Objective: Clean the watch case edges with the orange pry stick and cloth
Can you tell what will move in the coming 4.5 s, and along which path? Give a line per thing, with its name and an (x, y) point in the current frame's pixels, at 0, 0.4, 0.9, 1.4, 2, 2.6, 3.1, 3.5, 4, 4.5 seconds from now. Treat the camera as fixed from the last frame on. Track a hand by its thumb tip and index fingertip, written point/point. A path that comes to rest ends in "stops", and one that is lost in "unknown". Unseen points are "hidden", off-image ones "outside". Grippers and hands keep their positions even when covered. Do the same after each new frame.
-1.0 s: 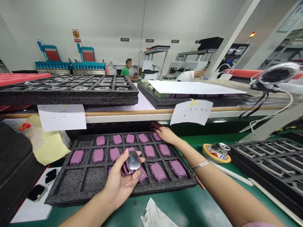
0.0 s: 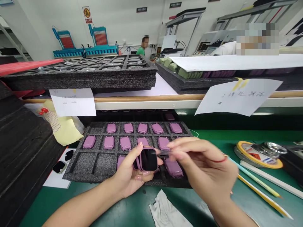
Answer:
purple watch case: (149, 160) (148, 161) (148, 161) (146, 161) (153, 166) (152, 165) (150, 164) (157, 150) (160, 113) (153, 116)
purple watch case: (139, 161) (138, 162) (139, 164) (139, 163) (141, 158) (139, 164) (138, 165) (138, 157) (143, 159) (146, 161)
purple watch case: (135, 163) (135, 164) (135, 164) (134, 165) (135, 158) (134, 157) (133, 157) (132, 157) (133, 159) hidden
left hand: (145, 143)/(156, 154) (143, 142)/(157, 155) (142, 143)/(157, 154) (140, 143)/(156, 154) (147, 151)/(150, 157) (144, 145)/(156, 158) (143, 144)/(156, 158) (145, 147)/(150, 153) (145, 145)/(154, 152) (142, 142)/(151, 157)
right hand: (170, 151)/(172, 156) (145, 173)/(145, 147) (154, 171)/(161, 135) (165, 183)/(146, 175) (147, 175)/(146, 151) (151, 171)/(150, 149) (149, 172)/(146, 148) (156, 152)/(154, 136) (153, 113)/(151, 113) (145, 167)/(149, 166)

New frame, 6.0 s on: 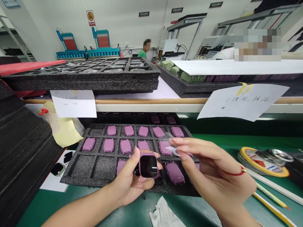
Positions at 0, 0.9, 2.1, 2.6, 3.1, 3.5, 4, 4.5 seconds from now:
purple watch case: (148, 165) (149, 166) (141, 119) stops
purple watch case: (137, 169) (137, 161) (141, 170) (144, 162) stops
left hand: (140, 145)/(158, 156) (142, 150)/(152, 158) (144, 148)/(155, 168) (139, 141)/(150, 157) (141, 142)/(151, 155) (139, 142)/(154, 160) (140, 143)/(154, 157) (140, 144)/(150, 156)
right hand: (177, 152)/(177, 150) (150, 178)/(144, 163) (135, 119)/(134, 118) (144, 180)/(150, 169) (155, 158)/(155, 162) (143, 177)/(144, 148) (165, 164)/(173, 148) (165, 179)/(149, 175)

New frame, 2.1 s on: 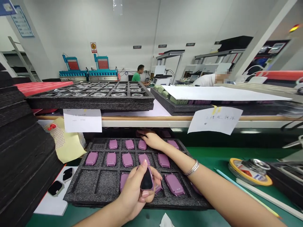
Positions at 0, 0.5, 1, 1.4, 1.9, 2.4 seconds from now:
purple watch case: (146, 179) (148, 172) stops
left hand: (148, 158)/(157, 178) (143, 152)/(152, 168) (144, 153)/(153, 166) (143, 153)/(156, 170) (143, 154)/(156, 167) (144, 154)/(153, 167)
right hand: (136, 133)/(135, 132) (149, 189)/(154, 177) (157, 167)/(157, 170) (148, 186)/(148, 158) (166, 173)/(171, 156) (167, 186)/(153, 183)

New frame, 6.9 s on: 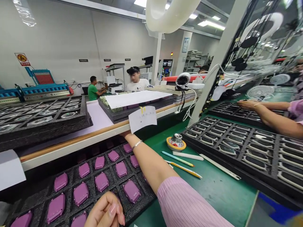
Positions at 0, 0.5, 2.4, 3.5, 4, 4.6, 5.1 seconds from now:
stack of purple watch cases: hidden hidden hidden hidden hidden (158, 170) (137, 173)
purple watch case: hidden hidden hidden hidden (163, 121) (178, 145) (143, 169)

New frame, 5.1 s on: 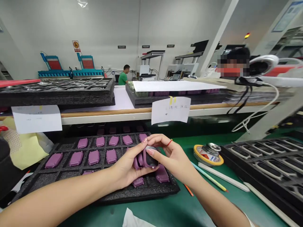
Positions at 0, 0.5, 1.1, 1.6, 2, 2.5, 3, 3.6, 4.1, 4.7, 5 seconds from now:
stack of purple watch cases: (144, 158) (129, 153) (130, 151) (131, 153) (131, 151) (133, 152) (133, 153) (130, 156) (132, 158) (133, 151) (133, 151)
purple watch case: (151, 157) (135, 153) (136, 150) (139, 153) (139, 151) (141, 152) (141, 154) (139, 155) (140, 156) (141, 150) (141, 151)
left hand: (147, 138)/(151, 144) (135, 142)/(132, 145) (127, 132)/(131, 143) (123, 137)/(133, 138) (124, 133)/(135, 141) (143, 165)/(140, 149) (142, 166)/(142, 149) (143, 165)/(139, 146) (142, 164)/(144, 152) (144, 166)/(143, 150) (138, 152)/(138, 147)
right hand: (146, 149)/(147, 145) (126, 165)/(120, 135) (124, 160)/(125, 125) (124, 163)/(127, 125) (122, 164)/(128, 124) (124, 164)/(129, 126) (125, 160)/(130, 125) (148, 142)/(135, 124) (121, 165)/(126, 131) (123, 162)/(135, 121) (123, 162)/(133, 121)

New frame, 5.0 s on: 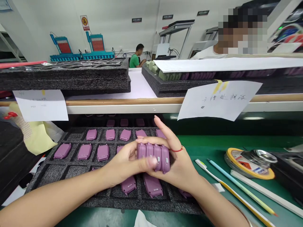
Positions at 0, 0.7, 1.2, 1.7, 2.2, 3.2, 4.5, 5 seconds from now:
purple watch case: (165, 159) (167, 159) (166, 163) (165, 163) (165, 164) (166, 164) (162, 160) (159, 162)
left hand: (163, 162)/(159, 151) (156, 162)/(156, 147) (154, 161)/(152, 147) (153, 162)/(152, 147) (154, 157)/(153, 146) (156, 163)/(152, 145) (159, 165)/(152, 146) (161, 168)/(151, 146)
right hand: (138, 167)/(156, 116) (142, 164)/(157, 117) (143, 162)/(154, 121) (143, 162)/(154, 121) (142, 164)/(155, 121) (144, 163)/(153, 120) (139, 164)/(152, 119) (138, 162)/(150, 120)

